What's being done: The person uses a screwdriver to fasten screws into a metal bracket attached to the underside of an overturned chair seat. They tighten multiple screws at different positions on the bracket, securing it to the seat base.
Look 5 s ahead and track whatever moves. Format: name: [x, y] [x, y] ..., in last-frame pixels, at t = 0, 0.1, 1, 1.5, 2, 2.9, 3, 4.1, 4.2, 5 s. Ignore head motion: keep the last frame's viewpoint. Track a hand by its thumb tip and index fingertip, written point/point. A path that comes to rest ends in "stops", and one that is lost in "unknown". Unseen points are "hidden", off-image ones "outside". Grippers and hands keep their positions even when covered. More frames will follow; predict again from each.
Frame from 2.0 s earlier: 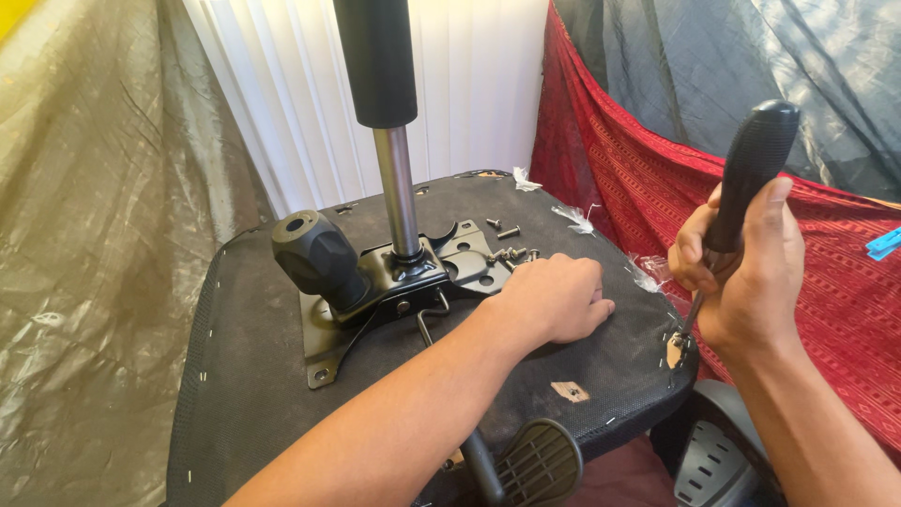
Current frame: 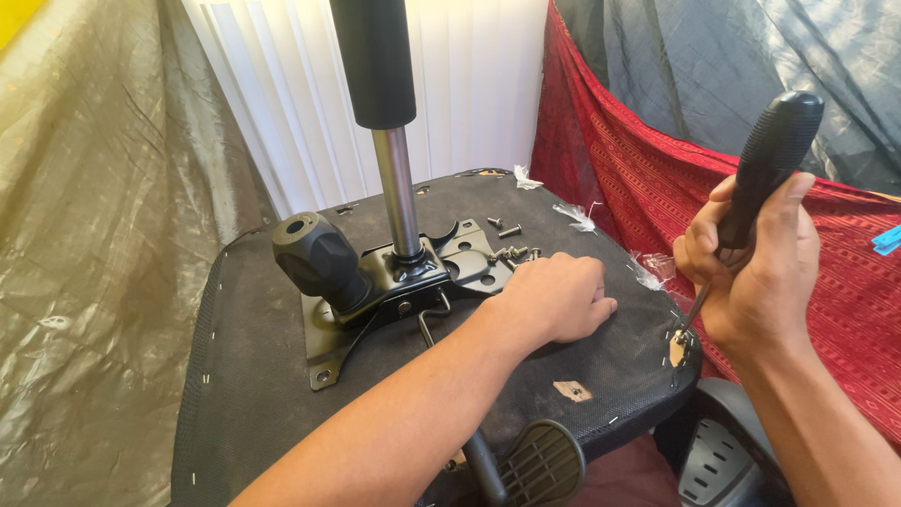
right hand: [813, 179]/[723, 211] [810, 181]/[719, 207] [818, 183]/[724, 209] [818, 184]/[726, 211] [809, 183]/[705, 208] [816, 184]/[706, 195] [794, 183]/[714, 191] [788, 183]/[731, 192] [798, 179]/[725, 196] [792, 180]/[706, 195]

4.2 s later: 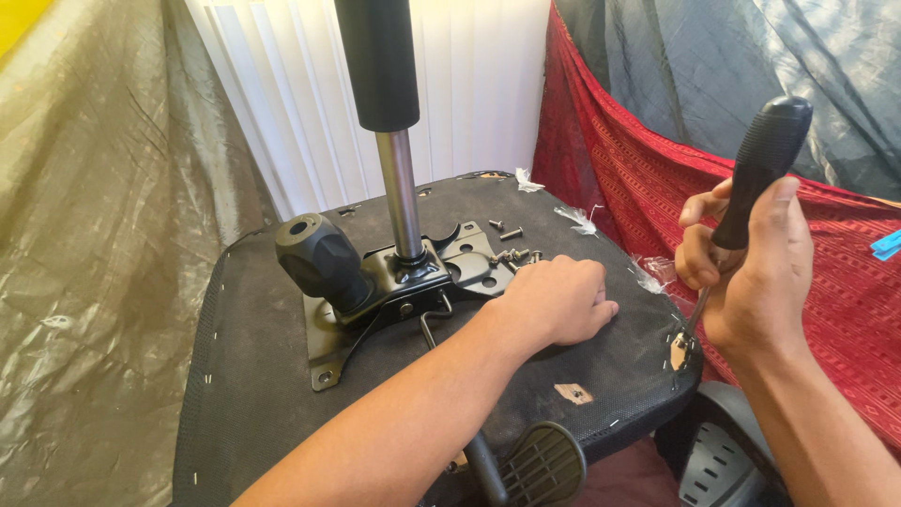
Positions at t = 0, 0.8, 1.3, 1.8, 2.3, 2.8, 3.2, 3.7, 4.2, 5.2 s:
right hand: [796, 182]/[724, 199] [791, 184]/[706, 198] [786, 184]/[722, 190] [787, 184]/[723, 190] [785, 186]/[720, 191] [803, 181]/[710, 181] [797, 183]/[714, 213] [797, 184]/[707, 210] [805, 181]/[716, 220] [768, 182]/[723, 196]

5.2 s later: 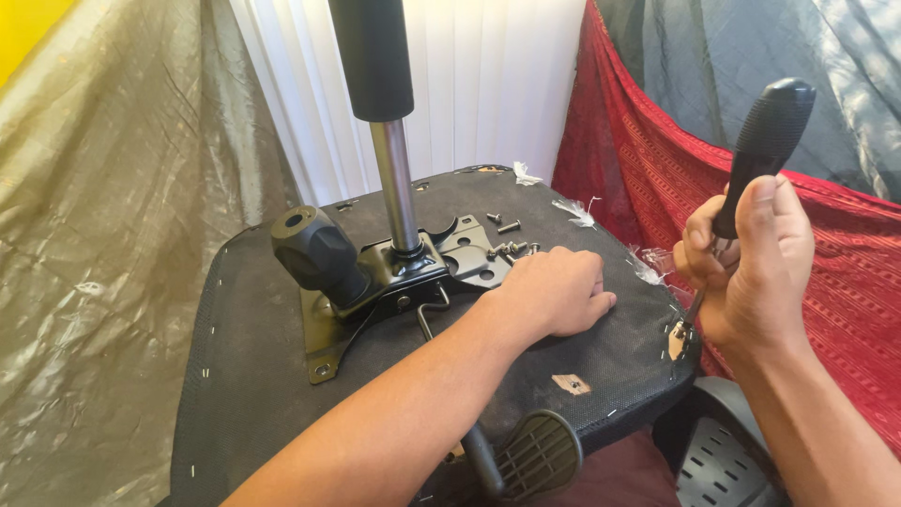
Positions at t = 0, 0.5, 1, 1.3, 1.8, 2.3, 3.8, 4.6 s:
black-handled screwdriver: [741, 196] [734, 200] [740, 200] [743, 199] [740, 202] [750, 213] [755, 211] [742, 217]
small metal screw: [681, 328] [683, 330] [687, 333] [687, 331] [686, 333] [690, 339] [695, 339] [700, 342]
left hand: [610, 303]/[589, 296] [611, 306]/[593, 302] [639, 325]/[618, 308] [659, 366]/[676, 316] [638, 331]/[620, 250] [636, 333]/[633, 277] [686, 349]/[683, 309] [703, 351]/[682, 322]
right hand: [774, 180]/[727, 194] [790, 183]/[717, 203] [773, 182]/[726, 190] [785, 180]/[725, 193] [784, 180]/[722, 196] [812, 182]/[717, 217] [807, 188]/[742, 199] [778, 192]/[733, 208]

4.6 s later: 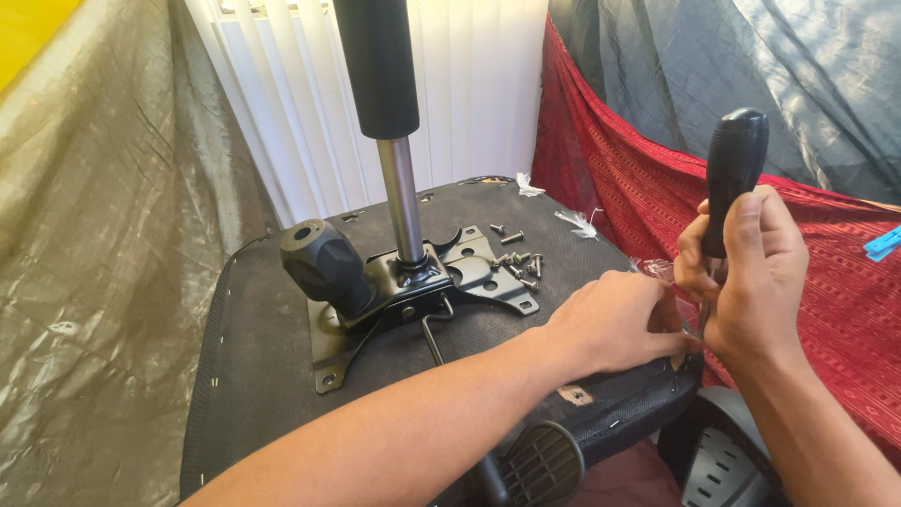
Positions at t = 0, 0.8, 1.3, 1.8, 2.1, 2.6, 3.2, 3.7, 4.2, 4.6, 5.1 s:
black-handled screwdriver: [722, 221] [761, 206] [747, 213] [752, 215] [746, 217] [741, 217] [733, 218] [732, 216] [717, 212] stops
small metal screw: [688, 344] [683, 335] [682, 335] [682, 339] [679, 340] [679, 340] [677, 340] [675, 340] [667, 336] stops
left hand: [692, 353]/[671, 325] [670, 338]/[692, 317] [672, 339]/[690, 320] [683, 328]/[689, 317] [681, 331]/[688, 319] [675, 336]/[680, 320] [678, 339]/[678, 328] [673, 340]/[679, 324] [651, 347]/[664, 322] stops
right hand: [755, 197]/[714, 212] [830, 177]/[746, 198] [808, 181]/[731, 190] [818, 184]/[719, 218] [817, 191]/[733, 216] [807, 196]/[721, 211] [801, 190]/[713, 209] [792, 196]/[713, 206] [773, 193]/[698, 214] [772, 191]/[704, 216] [763, 193]/[704, 205]

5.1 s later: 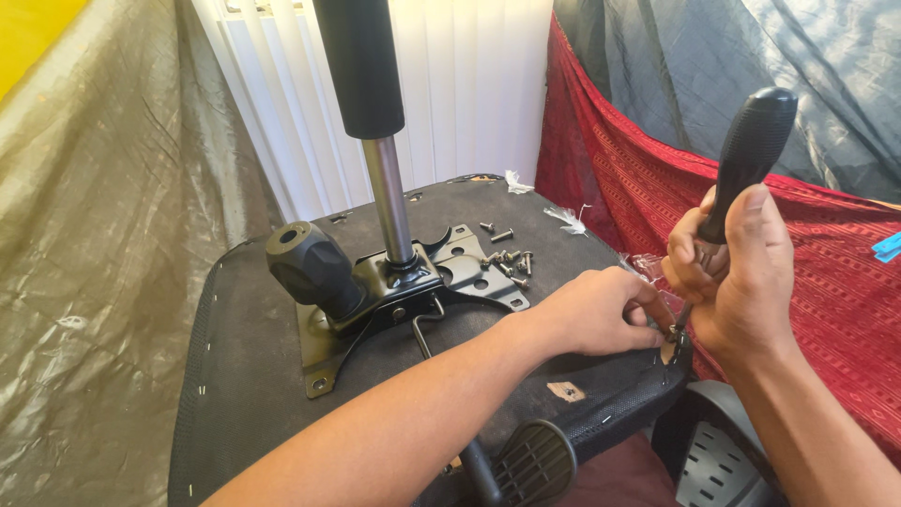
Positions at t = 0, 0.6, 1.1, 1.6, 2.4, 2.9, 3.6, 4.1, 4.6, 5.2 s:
black-handled screwdriver: [722, 208] [739, 202] [734, 204] [729, 204] [736, 205] [729, 205] [738, 205] [747, 207] [748, 210] [730, 213]
right hand: [769, 192]/[708, 204] [788, 186]/[714, 205] [776, 190]/[721, 199] [775, 192]/[716, 203] [792, 187]/[706, 202] [784, 186]/[697, 209] [779, 194]/[728, 203] [771, 198]/[738, 211] [790, 204]/[728, 210] [773, 200]/[727, 210]

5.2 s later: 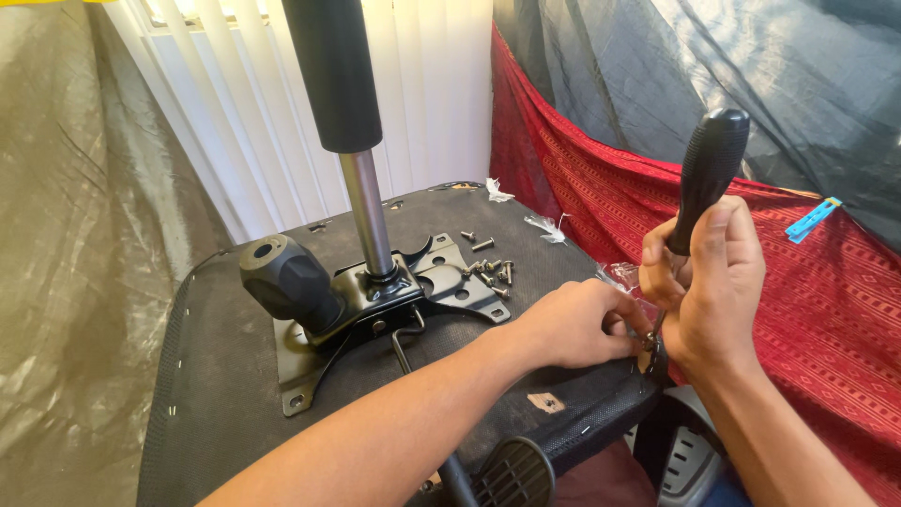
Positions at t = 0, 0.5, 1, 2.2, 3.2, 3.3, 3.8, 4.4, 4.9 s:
left hand: [634, 353]/[639, 337] [631, 348]/[640, 329] [630, 345]/[637, 330] [636, 340]/[636, 318] [619, 338]/[637, 321] [619, 338]/[637, 321] [622, 337]/[642, 316] stops
right hand: [728, 205]/[687, 216] [752, 204]/[682, 208] [752, 197]/[666, 209] [747, 201]/[671, 208] [743, 194]/[660, 211] [738, 200]/[670, 208] [728, 201]/[663, 210] [729, 196]/[670, 208] [732, 197]/[669, 206]

